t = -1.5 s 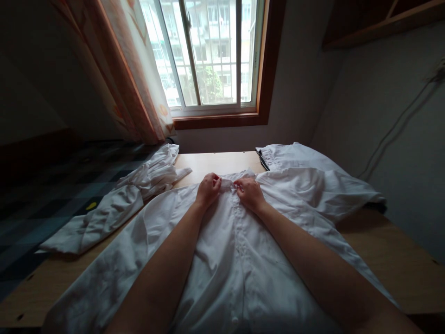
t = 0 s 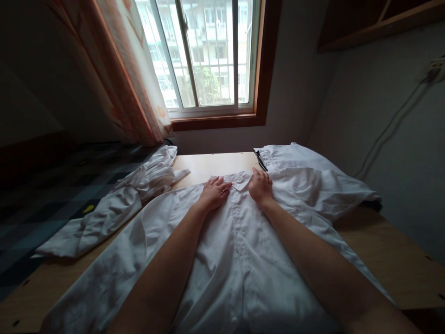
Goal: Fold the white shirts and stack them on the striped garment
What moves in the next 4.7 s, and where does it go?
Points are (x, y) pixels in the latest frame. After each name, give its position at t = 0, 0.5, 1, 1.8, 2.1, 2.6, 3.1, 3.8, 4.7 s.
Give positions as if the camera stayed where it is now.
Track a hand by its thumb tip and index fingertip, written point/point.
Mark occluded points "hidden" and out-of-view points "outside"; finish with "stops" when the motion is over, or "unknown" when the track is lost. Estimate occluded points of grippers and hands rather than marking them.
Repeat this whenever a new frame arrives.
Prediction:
left hand: (228, 191)/(231, 185) (226, 188)/(220, 179) (226, 188)/(222, 179) (231, 193)/(234, 184) (232, 192)/(233, 185) (230, 190)/(222, 179) (222, 187)/(221, 181) (227, 188)/(231, 181) (210, 183)/(201, 175)
right hand: (254, 180)/(253, 170) (242, 184)/(240, 179) (246, 183)/(246, 174) (239, 184)/(241, 178) (246, 181)/(247, 172) (241, 183)/(244, 175) (241, 184)/(239, 179) (242, 183)/(239, 182) (255, 181)/(259, 169)

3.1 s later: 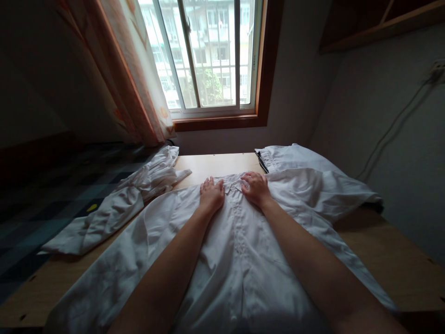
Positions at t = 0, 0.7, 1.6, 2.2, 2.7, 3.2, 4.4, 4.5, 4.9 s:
white button-up shirt: (239, 242) (240, 241) (240, 243) (240, 245) (239, 243) (231, 219) (234, 231) stops
left hand: (223, 188)/(222, 181) (228, 188)/(232, 181) (212, 183)/(203, 175) (197, 188)/(195, 182) (191, 180)/(190, 183) (189, 154)/(184, 152) (226, 189)/(228, 184) (226, 190)/(228, 183) (229, 188)/(233, 187)
right hand: (242, 185)/(240, 180) (243, 184)/(240, 183) (256, 181)/(260, 170) (265, 176)/(263, 179) (267, 168)/(263, 171) (266, 149)/(262, 148) (237, 192)/(234, 185) (238, 192)/(235, 184) (236, 192)/(232, 192)

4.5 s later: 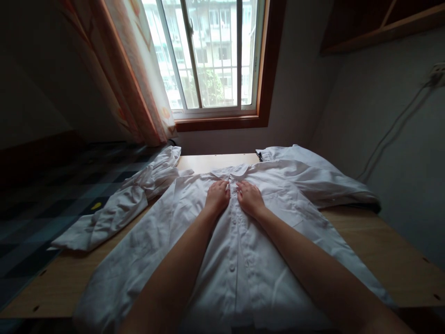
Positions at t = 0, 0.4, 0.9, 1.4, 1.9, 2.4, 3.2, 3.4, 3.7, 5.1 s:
left hand: (227, 190)/(230, 183) (230, 188)/(234, 187) (229, 189)/(235, 186) (229, 188)/(234, 187) (229, 188)/(234, 185) (228, 190)/(234, 191) stops
right hand: (239, 192)/(236, 184) (237, 192)/(233, 192) (235, 192)/(235, 193) (237, 196)/(236, 194) (236, 192)/(233, 194) (239, 196)/(232, 194) (238, 193)/(237, 193) stops

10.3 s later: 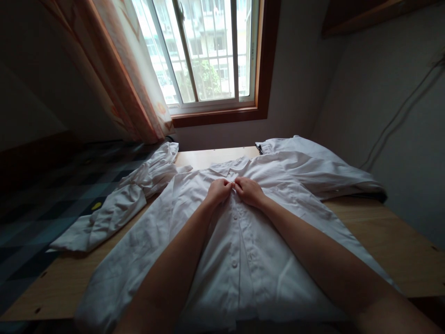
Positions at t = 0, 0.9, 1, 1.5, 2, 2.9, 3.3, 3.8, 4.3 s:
left hand: (231, 184)/(232, 190) (234, 187)/(232, 190) (234, 187)/(232, 190) (233, 186)/(232, 191) (232, 188)/(231, 191) (227, 183)/(229, 180) (236, 184)/(239, 181) (232, 182)/(234, 179) (232, 183)/(237, 180)
right hand: (234, 184)/(235, 188) (235, 184)/(235, 189) (235, 184)/(235, 189) (236, 184)/(235, 188) (238, 185)/(236, 187) (239, 184)/(235, 184) (244, 184)/(238, 178) (236, 188)/(236, 179) (242, 187)/(237, 185)

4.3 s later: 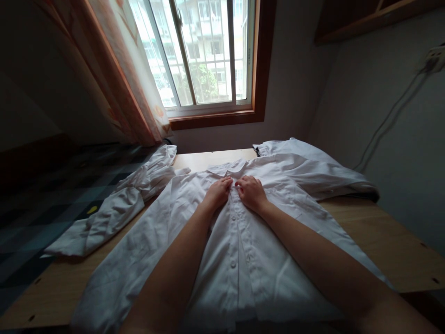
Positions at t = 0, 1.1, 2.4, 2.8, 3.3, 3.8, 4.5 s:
left hand: (230, 186)/(235, 182) (232, 184)/(232, 179) (230, 185)/(232, 179) (232, 184)/(232, 179) (234, 186)/(231, 178) (211, 180)/(207, 175) (201, 178)/(196, 175)
right hand: (240, 189)/(235, 187) (236, 190)/(230, 191) (254, 181)/(254, 174) (258, 178)/(256, 173) (240, 185)/(242, 178) unknown

